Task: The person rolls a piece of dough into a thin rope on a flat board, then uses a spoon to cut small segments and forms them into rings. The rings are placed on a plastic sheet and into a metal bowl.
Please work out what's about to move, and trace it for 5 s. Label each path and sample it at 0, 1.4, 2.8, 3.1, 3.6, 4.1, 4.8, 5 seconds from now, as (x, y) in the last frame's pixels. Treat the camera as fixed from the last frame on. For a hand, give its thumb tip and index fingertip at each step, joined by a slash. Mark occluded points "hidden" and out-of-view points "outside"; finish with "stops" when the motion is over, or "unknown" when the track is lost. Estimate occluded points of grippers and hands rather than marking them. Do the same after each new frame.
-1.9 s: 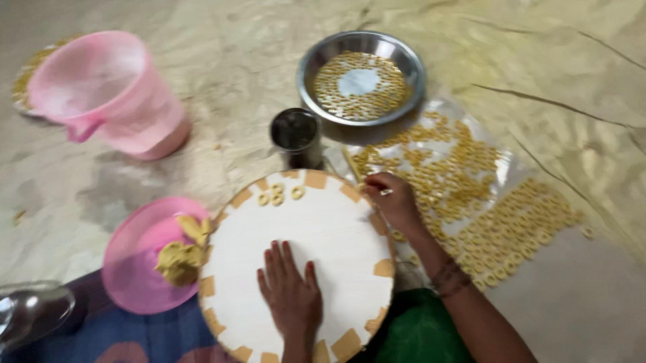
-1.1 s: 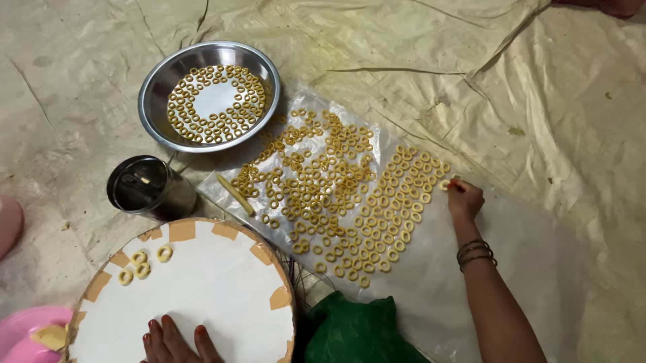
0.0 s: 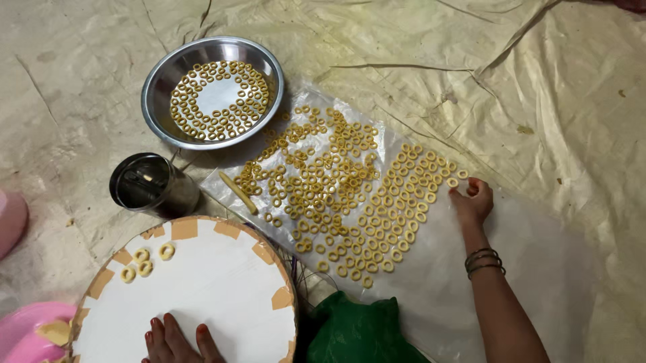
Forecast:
small yellow dough ring: (168, 251) (165, 249) (446, 191) (441, 197) stops
small yellow dough ring: (145, 267) (145, 267) (145, 267) (145, 267) (145, 267) (145, 265) (238, 258) (240, 261)
right hand: (452, 188)/(470, 179) (164, 248)/(155, 240) (450, 190)/(454, 187) (457, 193)/(459, 187) (255, 233)/(254, 225) (146, 273)/(151, 261) (250, 252)/(242, 253) (250, 255)/(244, 252)

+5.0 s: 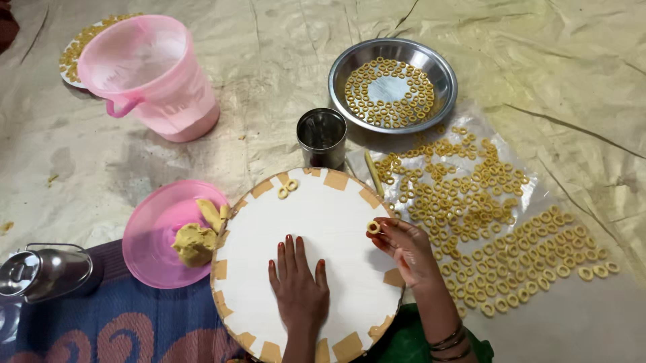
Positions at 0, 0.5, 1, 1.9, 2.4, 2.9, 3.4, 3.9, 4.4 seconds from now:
right hand: (387, 226)/(380, 222) (386, 226)/(379, 224) (385, 227)/(380, 227) (375, 227)/(375, 224) (367, 230)/(364, 227) (381, 219)/(370, 229) (379, 221)/(366, 224) (374, 223)/(366, 225) (379, 220)/(369, 226)

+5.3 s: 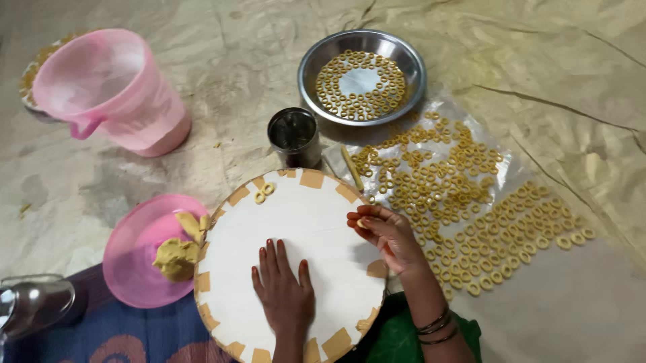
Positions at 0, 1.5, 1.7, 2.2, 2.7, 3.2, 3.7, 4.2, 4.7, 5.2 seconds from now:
small yellow dough ring: (362, 223) (558, 252) stops
small yellow dough ring: (268, 189) (268, 189) (268, 189) (268, 189) (274, 185) (321, 210) (358, 223) stops
right hand: (366, 219)/(361, 213) (577, 256)/(584, 253) (575, 257)/(583, 252) (454, 200)/(456, 193) (275, 186)/(269, 177) (324, 209)/(320, 199) (366, 220)/(360, 213) (368, 222)/(363, 218) stops

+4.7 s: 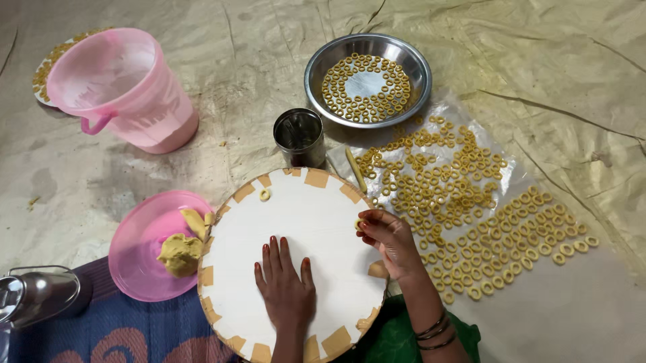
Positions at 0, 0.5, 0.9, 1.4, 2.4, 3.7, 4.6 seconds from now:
small yellow dough ring: (360, 225) (358, 225) (360, 223) (363, 223) (548, 278) hidden hidden
small yellow dough ring: (264, 195) (264, 195) (264, 195) (264, 195) (264, 195) (264, 195) (405, 212)
right hand: (363, 225)/(362, 218) (368, 224)/(365, 221) (365, 224)/(370, 213) (371, 220)/(372, 213) (551, 280)/(556, 275) (335, 221)/(336, 215) (408, 217)/(409, 213)

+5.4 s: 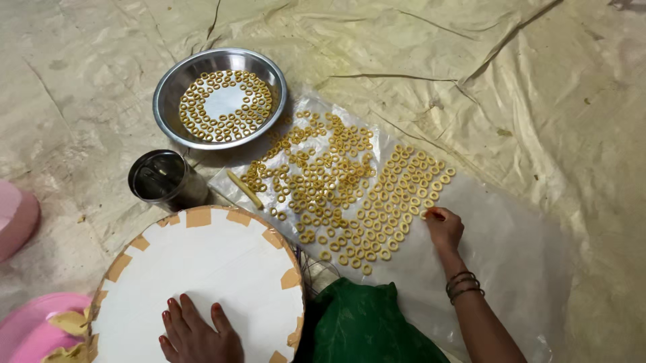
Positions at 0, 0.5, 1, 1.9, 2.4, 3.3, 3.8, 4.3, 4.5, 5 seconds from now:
short yellow dough log: (83, 330) (83, 330) (83, 330) (83, 330) (83, 330) (83, 330) (83, 330) (83, 330) (83, 330) (127, 312)
left hand: (215, 306)/(180, 297) (215, 307)/(180, 298) (173, 361)/(158, 359) outside outside outside outside outside outside outside
right hand: (428, 214)/(430, 210) (425, 218)/(430, 212) (245, 325)/(246, 319) outside outside outside outside outside outside (102, 299)/(103, 290)

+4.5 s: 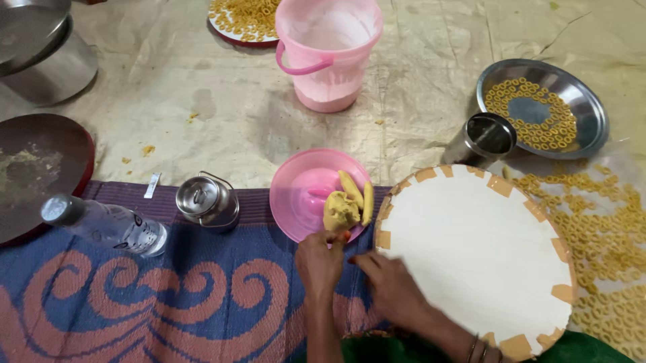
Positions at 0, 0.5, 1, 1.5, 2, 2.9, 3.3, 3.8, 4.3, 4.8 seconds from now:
short yellow dough log: (367, 203) (367, 209) (362, 207) (450, 231) (470, 273) (462, 286) (464, 228) (469, 288) (466, 249) (480, 291)
left hand: (346, 232)/(338, 238) (339, 228)/(328, 231) (332, 227)/(326, 216) (357, 229)/(353, 228) (384, 231)/(383, 220) (410, 243)/(406, 225) (412, 242)/(403, 225) (410, 243)/(402, 228) (411, 238)/(404, 227) (401, 232)/(397, 223)
right hand: (370, 275)/(359, 261) (368, 189)/(369, 183) (357, 195)/(358, 175) (477, 233)/(476, 219) (429, 269)/(439, 236) (442, 313)/(444, 275) (457, 195)/(463, 169) (459, 312)/(473, 276) (450, 238)/(449, 208) (451, 317)/(460, 281)

